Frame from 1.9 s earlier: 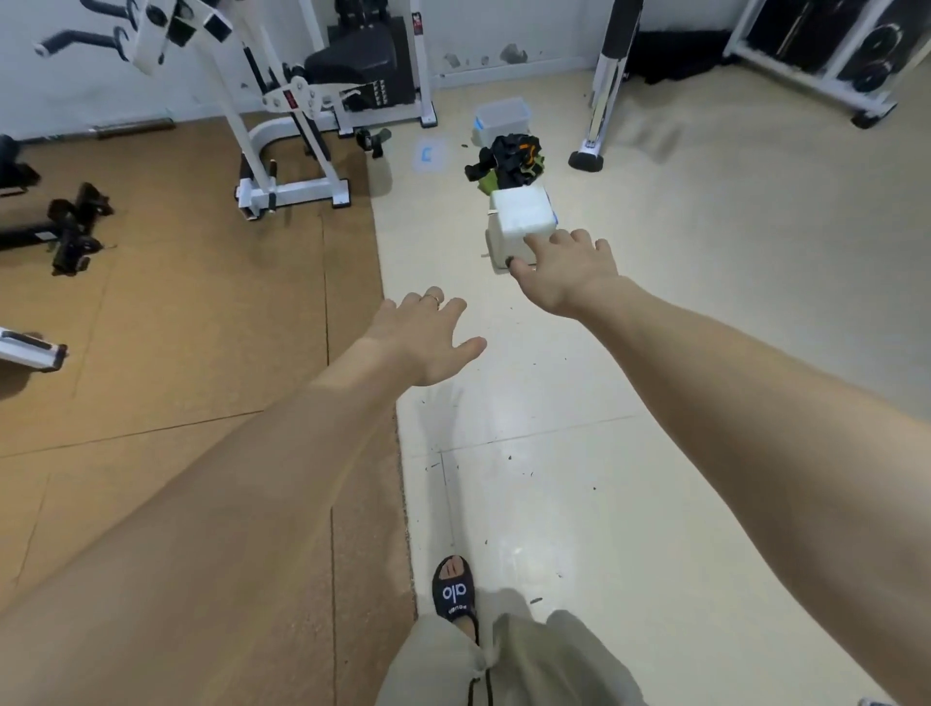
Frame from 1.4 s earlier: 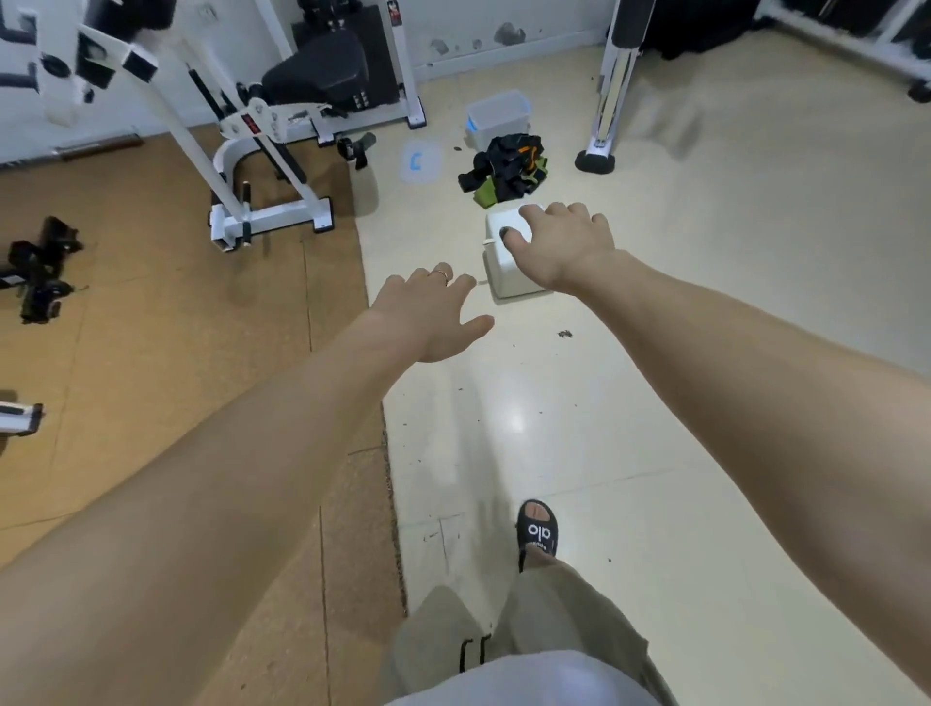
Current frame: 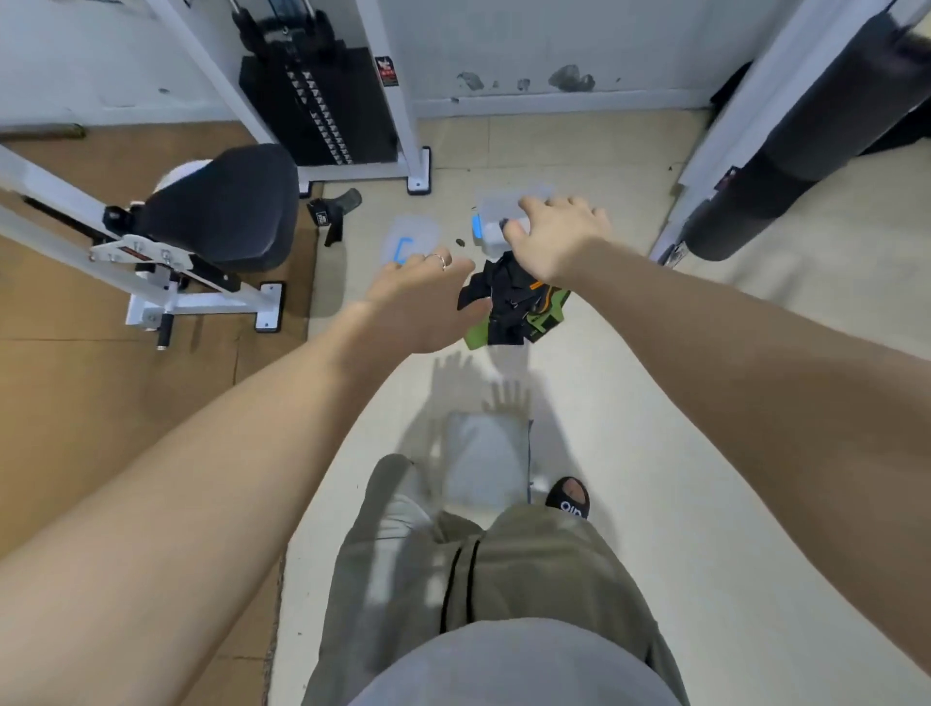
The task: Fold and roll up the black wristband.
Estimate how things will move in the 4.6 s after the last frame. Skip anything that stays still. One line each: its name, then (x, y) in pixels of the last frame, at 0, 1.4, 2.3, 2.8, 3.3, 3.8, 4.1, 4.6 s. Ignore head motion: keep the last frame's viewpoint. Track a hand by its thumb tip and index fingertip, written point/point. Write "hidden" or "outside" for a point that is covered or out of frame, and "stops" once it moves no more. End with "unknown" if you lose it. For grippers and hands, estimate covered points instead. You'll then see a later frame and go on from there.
black wristband with yellow XUEYING logo: hidden (511, 255) (523, 245) (507, 234) (500, 226) (493, 225) (509, 232) (504, 222)
left hand: (484, 298)/(460, 268) (501, 264)/(500, 251) (519, 252)/(517, 231) (516, 243)/(509, 230) (500, 216)/(507, 215) (481, 213)/(483, 212) (484, 234)/(488, 210) (502, 220)/(505, 204)
right hand: (515, 219)/(525, 207) (512, 267)/(520, 258) (519, 233)/(521, 230) (507, 223)/(500, 228) (520, 212)/(512, 209) (511, 239)/(522, 234) (506, 213)/(513, 221) (503, 198)/(498, 206)

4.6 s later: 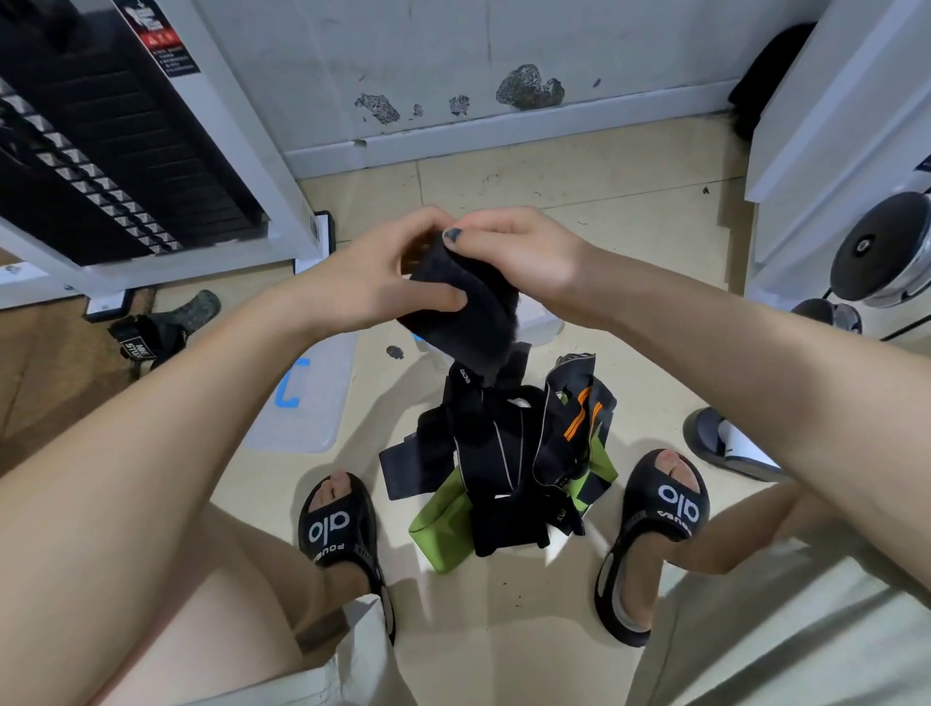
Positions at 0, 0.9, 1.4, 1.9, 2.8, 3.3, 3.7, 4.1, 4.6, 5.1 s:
black wristband with yellow XUEYING logo: (465, 309) (469, 358) (444, 382) (495, 433) (506, 443) (507, 430) (487, 426) (468, 410) (487, 369) (504, 378)
black wristband with yellow XUEYING logo: hidden hidden hidden hidden (559, 513) (555, 462) (561, 411) (596, 374) (562, 401) (586, 324)
left hand: (459, 304)/(460, 261) (436, 376)/(468, 331) (460, 363)/(476, 353) (482, 447)/(502, 421) (502, 437)/(509, 422) (518, 420)/(505, 404) (479, 383)/(485, 350) (512, 367)/(503, 338) (529, 332)/(511, 288) (576, 343)/(546, 292)
right hand: (451, 242)/(441, 266) (451, 347)/(442, 332) (460, 323)/(464, 325) (546, 418)/(559, 407) (574, 516)/(571, 507) (558, 476)/(571, 480) (577, 401)/(579, 395) (600, 339)/(613, 326) (570, 338)/(570, 333) (604, 261)/(642, 226)

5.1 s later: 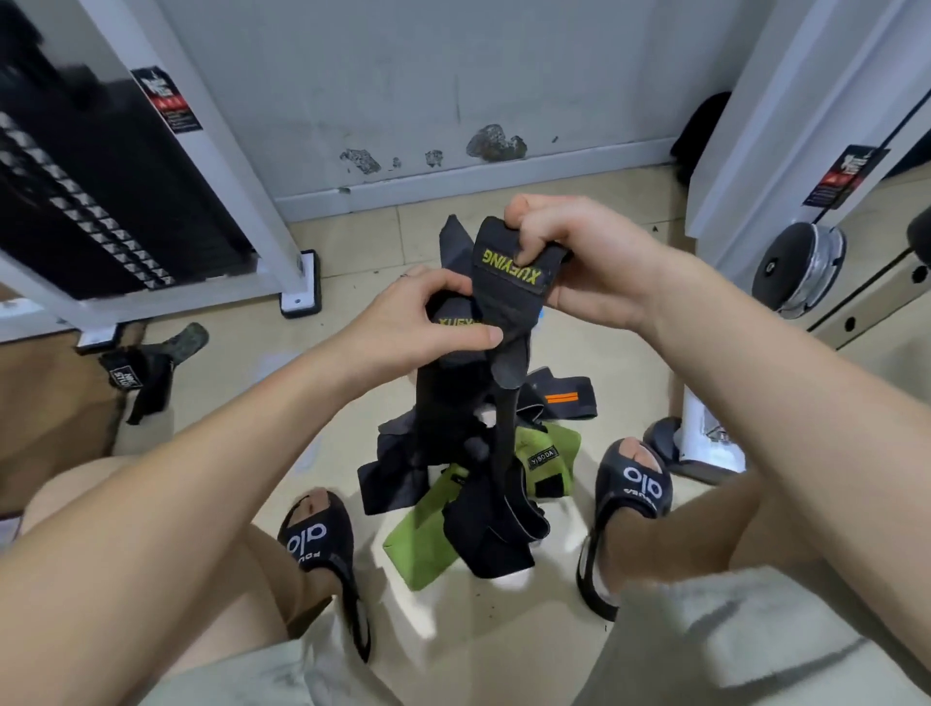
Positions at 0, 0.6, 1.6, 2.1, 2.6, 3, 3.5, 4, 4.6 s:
black wristband with yellow XUEYING logo: (451, 364) (432, 356) (403, 324) (385, 326) (380, 312) (379, 252) (376, 248) (373, 233) (368, 247)
black wristband with yellow XUEYING logo: (509, 313) (486, 278) (466, 291) (451, 310) (449, 313) (455, 275) (444, 265) (426, 287) (426, 301)
left hand: (506, 332)/(485, 294) (486, 334)/(470, 285) (393, 257)/(394, 260) (398, 260)/(395, 267) (371, 203)/(372, 206) (350, 224)/(350, 172) (340, 190)/(354, 149) (360, 194)/(357, 136) (376, 204)/(364, 154)
right hand: (521, 264)/(541, 234) (507, 226)/(535, 210) (487, 254)/(495, 236) (431, 267)/(443, 257) (430, 242)/(418, 243) (447, 200)/(437, 200) (445, 187)/(432, 178) (427, 229)/(409, 221) (423, 239)/(407, 245)

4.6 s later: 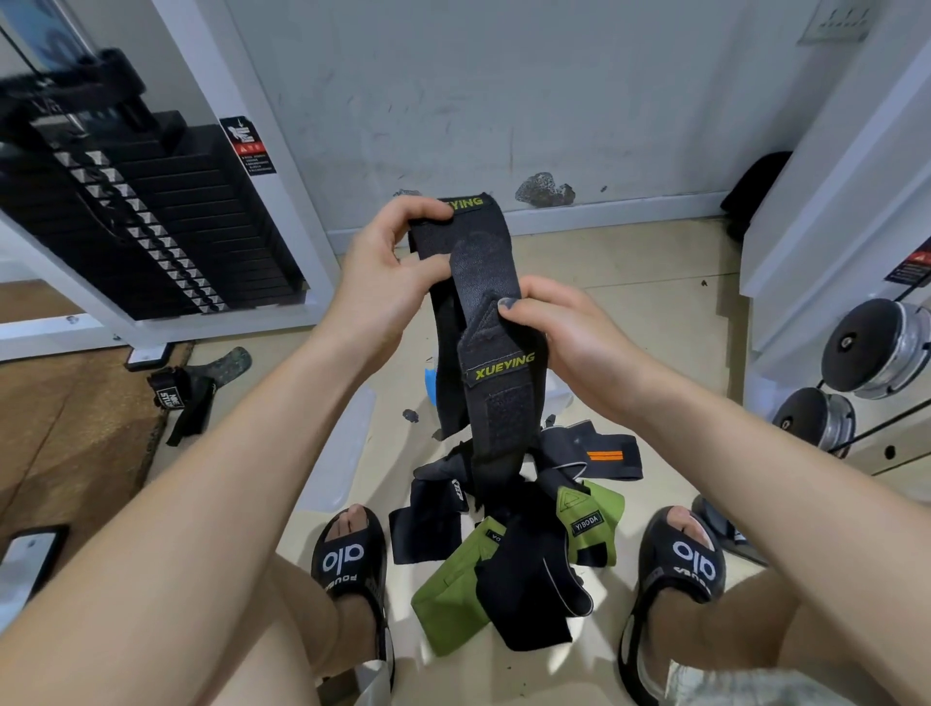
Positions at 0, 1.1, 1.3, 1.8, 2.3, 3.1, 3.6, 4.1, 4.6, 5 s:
black wristband with yellow XUEYING logo: (445, 313) (447, 315) (446, 314) (502, 244) (465, 222) (457, 214) (469, 243) (441, 235) (408, 348) hidden
black wristband with yellow XUEYING logo: (500, 371) (496, 368) (495, 368) (488, 367) (487, 372) (484, 367) (473, 358) (455, 352) (462, 357) (496, 396)
left hand: (458, 271)/(452, 223) (462, 243)/(471, 227) (469, 250)/(472, 230) (462, 254)/(461, 231) (457, 263)/(449, 193) (470, 274)/(399, 206) (451, 254)/(431, 244) (422, 232)/(430, 233) (366, 215)/(411, 255) (467, 323)/(496, 333)
right hand: (502, 309)/(486, 313) (502, 301)/(490, 297) (499, 302)/(490, 298) (487, 301)/(514, 299) (492, 320)/(479, 311) (486, 333)/(468, 305) (475, 351)/(460, 345) (468, 369)/(464, 377) (476, 397)/(471, 392) (482, 352)/(469, 346)

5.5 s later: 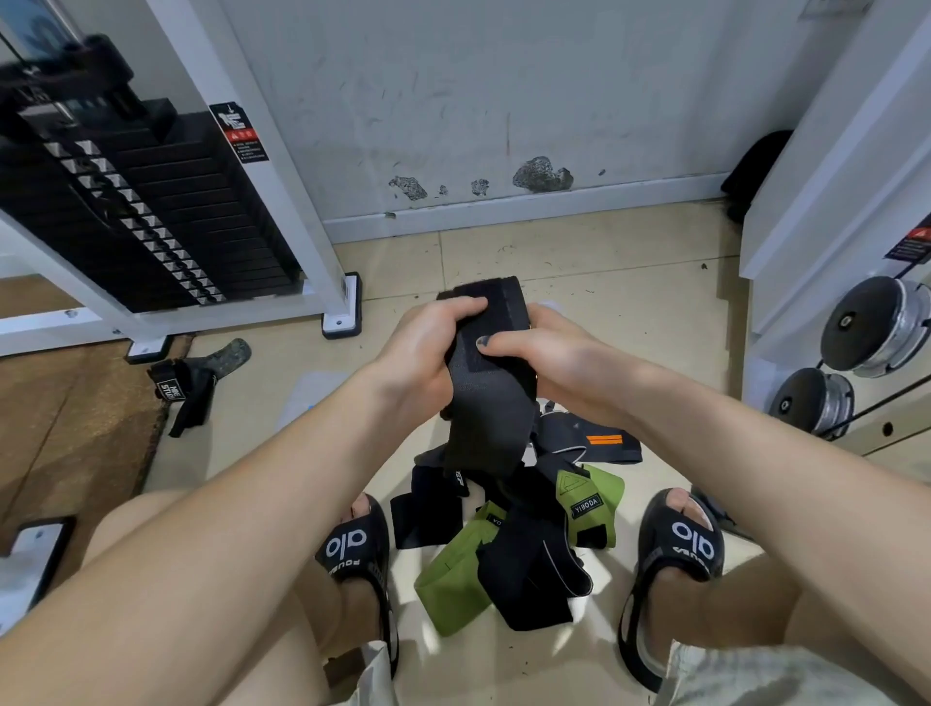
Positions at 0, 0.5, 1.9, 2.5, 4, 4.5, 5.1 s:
black wristband with yellow XUEYING logo: hidden hidden (493, 317) (491, 313) (478, 294) (479, 298) (489, 216)
black wristband with yellow XUEYING logo: (489, 381) (481, 357) (468, 432) (459, 420) (487, 410) (486, 414) (497, 384)
left hand: (482, 309)/(494, 316) (450, 293)/(471, 296) (471, 272)/(464, 270) (471, 257)/(477, 261) (468, 270)/(481, 255) (471, 275)/(506, 295) (455, 208)/(527, 245)
right hand: (479, 345)/(466, 329) (487, 380)/(483, 348) (519, 287)/(514, 256) (514, 297)/(522, 259) (531, 265)/(537, 246) (526, 287)/(514, 240) (519, 267)/(538, 267)

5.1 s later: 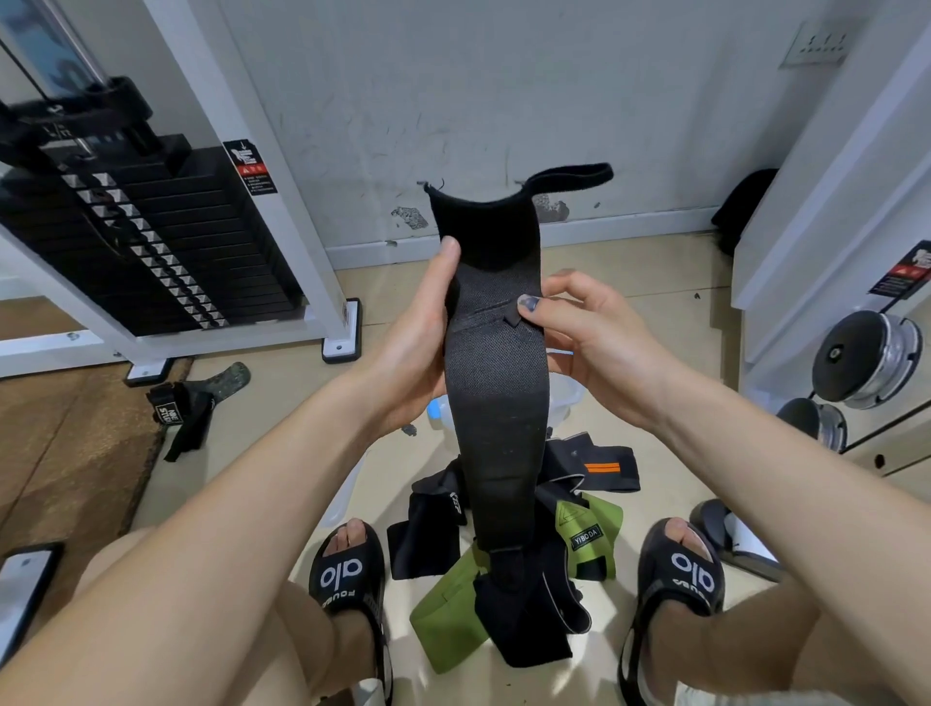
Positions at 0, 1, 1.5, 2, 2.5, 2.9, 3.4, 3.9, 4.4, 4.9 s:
black wristband with yellow XUEYING logo: (490, 255) (485, 281) (488, 285) (508, 286) (510, 287) (504, 282) (496, 289) (504, 266) (508, 271) (508, 275)
left hand: (458, 248)/(526, 282) (497, 304)/(507, 287) (509, 331)/(506, 297) (506, 325)/(498, 309) (504, 322)/(500, 316) (501, 312)/(505, 304) (502, 303)/(487, 295) (502, 306)/(494, 249) (502, 332)/(502, 237) (500, 336)/(500, 242)
right hand: (519, 303)/(537, 304) (528, 286)/(536, 304) (534, 287)/(554, 296) (540, 291)/(554, 290) (535, 301)/(544, 295) (533, 302)/(526, 299) (521, 311)/(532, 317) (532, 313)/(546, 282) (528, 319)/(507, 276) (580, 221)/(556, 220)

